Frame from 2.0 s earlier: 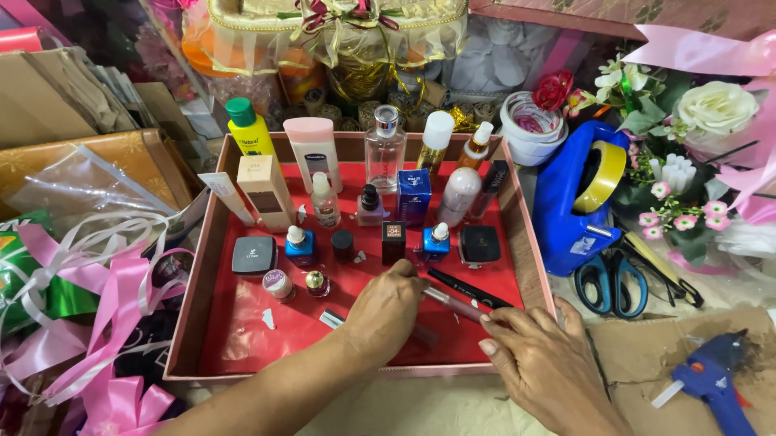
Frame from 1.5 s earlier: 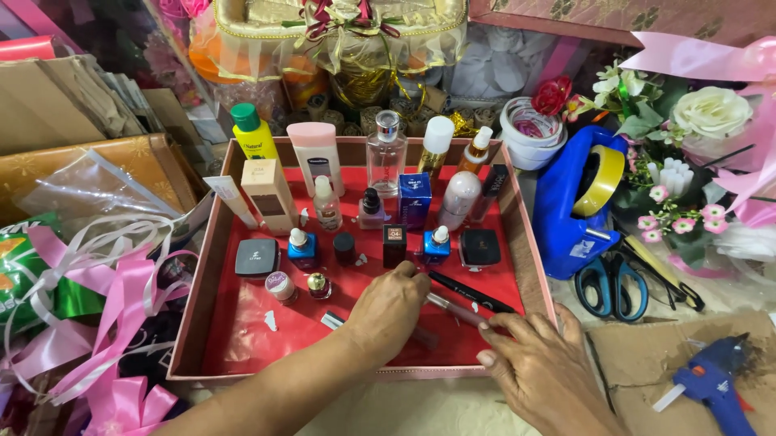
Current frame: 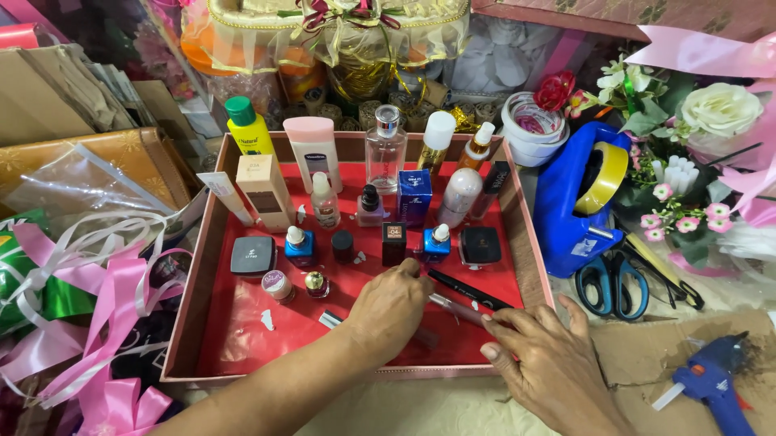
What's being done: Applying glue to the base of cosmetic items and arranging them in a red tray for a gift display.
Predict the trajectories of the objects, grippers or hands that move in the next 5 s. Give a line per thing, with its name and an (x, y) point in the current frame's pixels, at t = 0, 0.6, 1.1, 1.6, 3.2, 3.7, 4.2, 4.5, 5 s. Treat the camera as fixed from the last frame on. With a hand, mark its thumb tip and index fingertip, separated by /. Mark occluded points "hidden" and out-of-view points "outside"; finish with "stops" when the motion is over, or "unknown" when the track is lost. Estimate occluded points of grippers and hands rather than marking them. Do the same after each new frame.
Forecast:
square lip gloss with black cap: (426, 338) (426, 338) (426, 338) (426, 338) (426, 338) (426, 338) (426, 338) (397, 329) (442, 310)
slim round pink lip gloss: (460, 310) (458, 311) (446, 320) (434, 324) stops
left hand: (439, 341)/(418, 305) (429, 325)/(420, 285) (356, 212)/(365, 191) (250, 276)/(271, 226) unknown
right hand: (487, 344)/(484, 325) (493, 341)/(487, 316) (495, 344)/(484, 319) (420, 376)/(411, 341) (390, 359)/(399, 328) (393, 360)/(402, 326) (400, 353)/(404, 319) (419, 340)/(394, 319) (501, 296)/(477, 296)

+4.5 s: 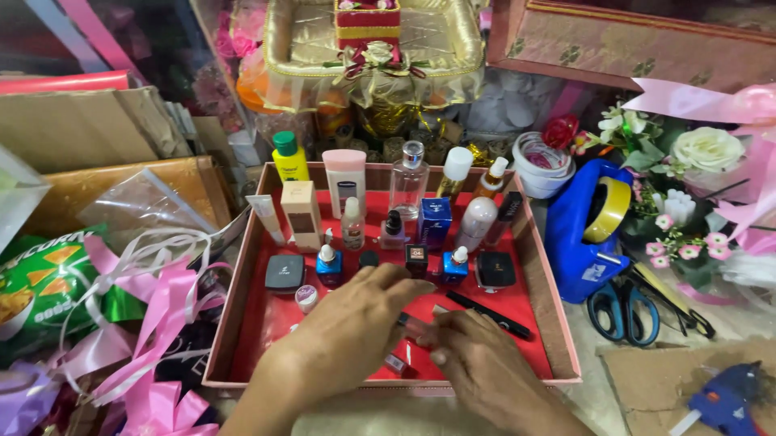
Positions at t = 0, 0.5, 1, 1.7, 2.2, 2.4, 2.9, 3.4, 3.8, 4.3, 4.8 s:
square lip gloss with black cap: (420, 328) (460, 310) (461, 288) (451, 287) (447, 288) (450, 287) (448, 286) (446, 284) (448, 283) (435, 273) (433, 280)
left hand: (398, 330)/(429, 283) (430, 314)/(458, 284) (445, 279)/(453, 239) (438, 277)/(448, 233) (435, 279)/(450, 234) (437, 280)/(452, 235) (436, 279)/(453, 236) (435, 278)/(452, 235) (435, 276)/(451, 232) (427, 257)/(430, 223) (423, 248)/(429, 224)
right hand: (436, 348)/(411, 330) (511, 309)/(489, 309) (532, 296)/(508, 285) (610, 232)/(615, 271) (624, 237)/(619, 264) (622, 256)/(615, 276) (611, 266)/(606, 286) (602, 268)/(595, 297) (603, 271)/(603, 294) (598, 284)/(601, 306) (513, 300)/(513, 320)

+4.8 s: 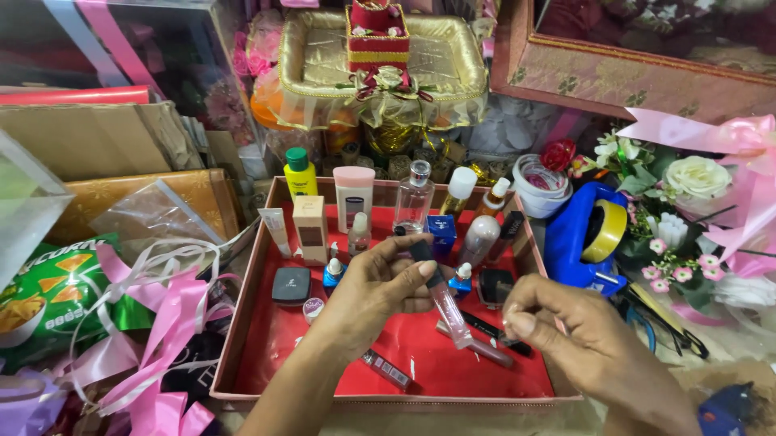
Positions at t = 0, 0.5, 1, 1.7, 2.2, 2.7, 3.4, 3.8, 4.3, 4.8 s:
square lip gloss with black cap: (441, 294) (440, 287) (442, 288) (443, 288) (445, 284) (441, 269) (448, 275) (456, 281) (431, 261) (443, 296)
left hand: (431, 264)/(436, 241) (438, 269)/(438, 251) (440, 271)/(443, 254) (446, 274)/(448, 255) (458, 285)/(449, 257) (447, 281)/(444, 250) (450, 283)/(452, 255) (454, 290)/(461, 262) (441, 275)/(440, 245) (451, 283)/(453, 262)
right hand: (517, 315)/(516, 335) (460, 296)/(479, 326) (454, 295)/(463, 320) (454, 291)/(458, 320) (449, 287)/(463, 321) (455, 297)/(448, 307) (453, 297)/(450, 306) (464, 301)/(458, 316) (448, 300)/(474, 324) (453, 301)/(471, 297)

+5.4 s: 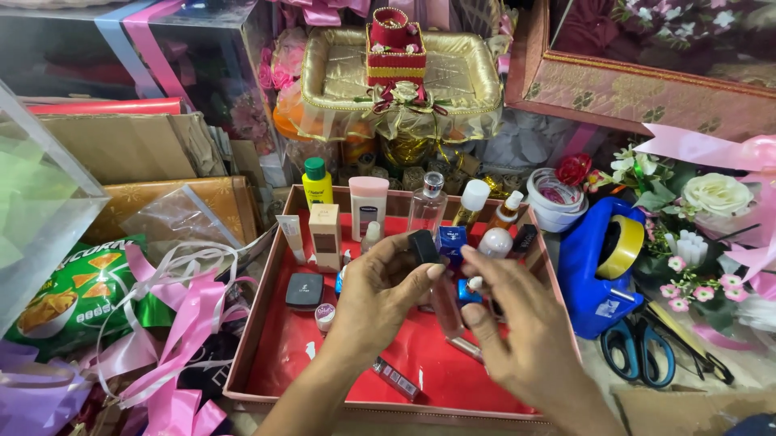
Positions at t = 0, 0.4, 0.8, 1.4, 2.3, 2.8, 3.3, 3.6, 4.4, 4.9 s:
square lip gloss with black cap: (438, 286) (426, 268) (441, 279) (423, 257) (351, 75) (368, 95) (440, 345) (450, 375) (442, 402) (449, 392)
blue hot glue gun: (752, 430) (752, 430) (752, 430) (752, 430) (752, 430) (752, 430) (752, 430) (752, 430) (744, 434) outside
left hand: (440, 267)/(438, 247) (422, 253)/(416, 227) (443, 270)/(429, 251) (408, 239)/(389, 226) (307, 59)/(320, 55) (319, 64)/(350, 78) (425, 326)/(410, 308) (439, 370)/(418, 351) (421, 400)/(420, 389) (415, 403)/(430, 380)
right hand: (466, 308)/(463, 252) (435, 313)/(439, 255) (466, 295)/(455, 253) (462, 295)/(466, 276) unknown

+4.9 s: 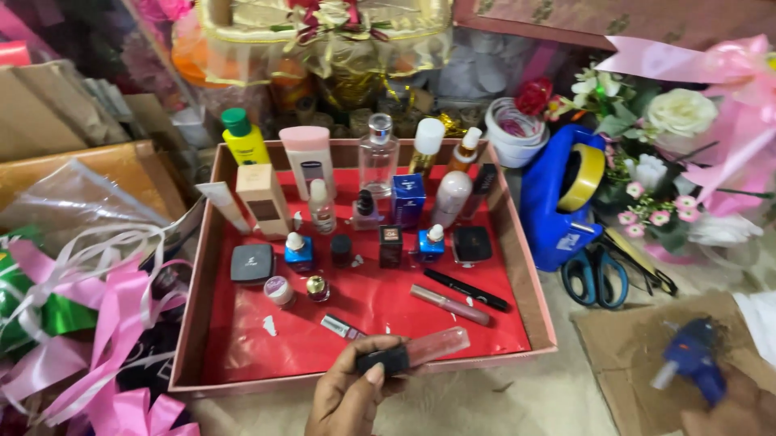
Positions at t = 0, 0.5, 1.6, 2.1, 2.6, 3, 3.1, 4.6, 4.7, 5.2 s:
square lip gloss with black cap: (413, 352) (436, 350) (433, 350) (434, 350) (422, 350) (414, 338) (413, 339) (426, 321) (427, 322) (419, 312)
blue hot glue gun: (694, 357) (542, 398) (527, 379) (515, 395) (704, 371) (689, 354) stops
left hand: (379, 370)/(394, 342) (419, 389)/(415, 343) (419, 391)/(412, 342) (421, 391)/(414, 341) (406, 392)/(397, 340) (386, 370)/(388, 331) (382, 367)/(385, 330) (392, 284)/(370, 293) (394, 285)/(375, 289) (381, 310)/(382, 289)
right hand: (672, 379)/(724, 365) (584, 423)/(575, 398) (560, 414)/(559, 399) (557, 413)/(553, 413) (709, 419)/(710, 372) unknown

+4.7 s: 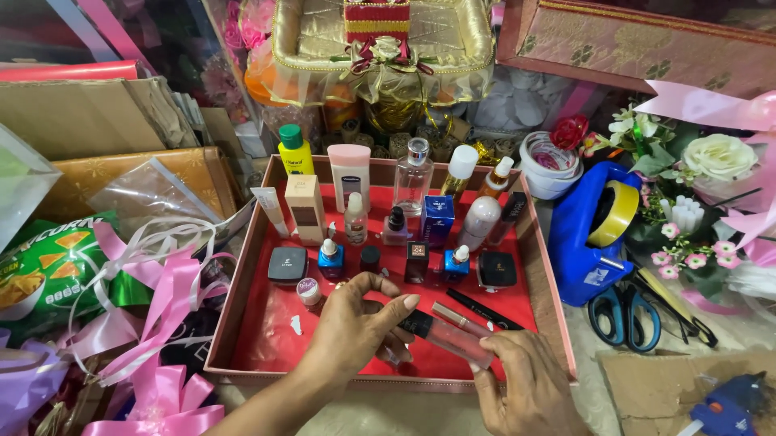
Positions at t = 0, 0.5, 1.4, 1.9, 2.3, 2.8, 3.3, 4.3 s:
left hand: (416, 295)/(397, 298) (401, 320)/(404, 300) (398, 319)/(406, 304) (398, 322)/(406, 307) (398, 323)/(406, 305) (403, 331)/(406, 296) (463, 415)/(438, 336) (463, 407)/(420, 331)
right hand: (484, 364)/(487, 342) (469, 352)/(471, 335) (507, 337)/(504, 325) (509, 339)/(504, 329) (506, 338)/(502, 328) (502, 337)/(498, 328) (471, 341)/(444, 312) (492, 326)/(444, 299)

